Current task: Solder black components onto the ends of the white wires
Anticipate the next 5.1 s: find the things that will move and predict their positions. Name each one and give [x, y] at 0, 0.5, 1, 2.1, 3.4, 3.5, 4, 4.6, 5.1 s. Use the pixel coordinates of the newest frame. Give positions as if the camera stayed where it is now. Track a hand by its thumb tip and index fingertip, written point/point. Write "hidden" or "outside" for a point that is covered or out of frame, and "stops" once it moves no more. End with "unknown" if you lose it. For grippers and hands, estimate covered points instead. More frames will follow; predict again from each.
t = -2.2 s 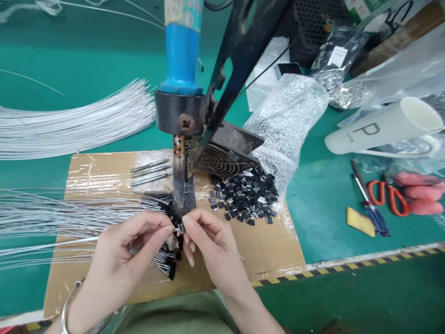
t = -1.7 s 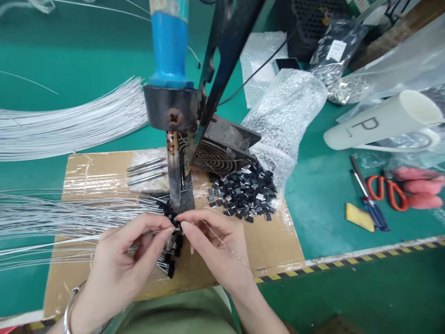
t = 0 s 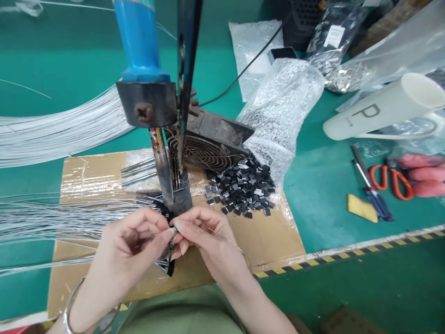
left hand: [175, 229]/[168, 234] [171, 226]/[169, 232] [170, 224]/[167, 231] [170, 220]/[169, 225] [175, 224]/[168, 227] [175, 224]/[169, 226] [173, 224]/[167, 233] [173, 221]/[167, 227] [170, 220]/[165, 228]
right hand: [175, 222]/[175, 227] [180, 221]/[179, 228] [178, 220]/[177, 222] [178, 219]/[175, 214] [176, 226]/[175, 223] [177, 226]/[176, 224] [179, 223]/[176, 219] [178, 222]/[176, 216] [178, 220]/[176, 215]

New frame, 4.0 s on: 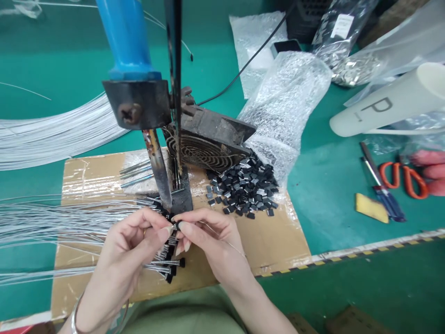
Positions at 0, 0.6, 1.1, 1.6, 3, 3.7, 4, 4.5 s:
thin solder wire: [222, 239] [223, 239] [222, 237] [222, 235] [222, 231] [226, 250] [215, 251] [215, 267]
left hand: [172, 226]/[168, 235] [173, 223]/[167, 228] [170, 222]/[166, 230] [171, 217]/[168, 222] stops
right hand: [178, 226]/[176, 221] [178, 224]/[176, 218] [178, 222]/[176, 217] [178, 220]/[178, 215] [180, 218]/[177, 214] [202, 214]/[187, 202] [187, 218]/[176, 208] [188, 227]/[173, 216]

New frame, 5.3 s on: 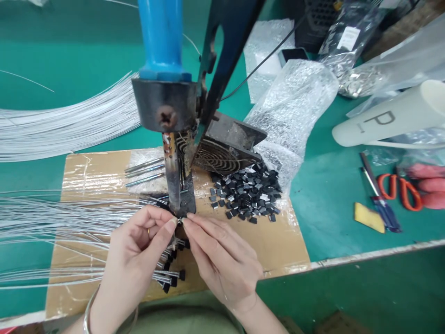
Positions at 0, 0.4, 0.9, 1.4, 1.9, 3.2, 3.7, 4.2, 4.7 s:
thin solder wire: [220, 280] [219, 283] [219, 283] [229, 249] [225, 261] [230, 256] [226, 245] [227, 259] [225, 257]
left hand: [180, 222]/[174, 228] [177, 222]/[174, 229] [177, 220]/[172, 227] [177, 220]/[172, 226] [178, 225]/[173, 230] [178, 225]/[171, 228] [171, 225]/[164, 228] [173, 223]/[167, 226] [173, 221]/[167, 223]
right hand: [193, 232]/[180, 224] [190, 232]/[179, 225] [189, 234]/[178, 226] [244, 241]/[220, 212] [188, 216]/[188, 242] [206, 213]/[190, 222] [234, 219]/[213, 213] [199, 227]/[205, 242] [191, 232]/[202, 250]

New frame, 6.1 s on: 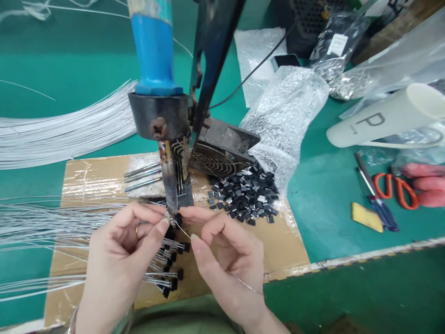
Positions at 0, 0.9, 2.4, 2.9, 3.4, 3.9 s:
bunch of white wires: [63, 282] [62, 283] [56, 285] stops
thin solder wire: [221, 266] [220, 267] [216, 273] stops

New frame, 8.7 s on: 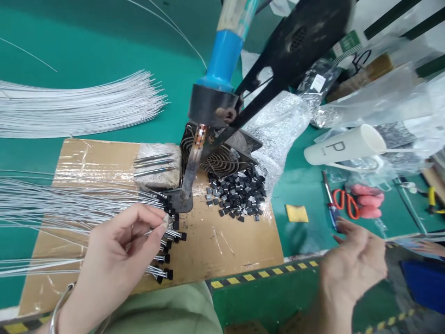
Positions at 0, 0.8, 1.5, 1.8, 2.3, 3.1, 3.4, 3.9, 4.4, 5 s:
bunch of white wires: [56, 265] [76, 254] [74, 255] [73, 256] [71, 255] [68, 256] stops
small black component: [170, 223] [180, 212] [178, 208] stops
thin solder wire: hidden [223, 248] [217, 252] [216, 252] [216, 251] [217, 255] stops
left hand: [164, 224]/[160, 234] [174, 217]/[171, 222] [171, 213]/[172, 215] [172, 210]/[172, 212] stops
right hand: [349, 222]/[338, 225] [200, 228]/[209, 243] [195, 229]/[204, 242] stops

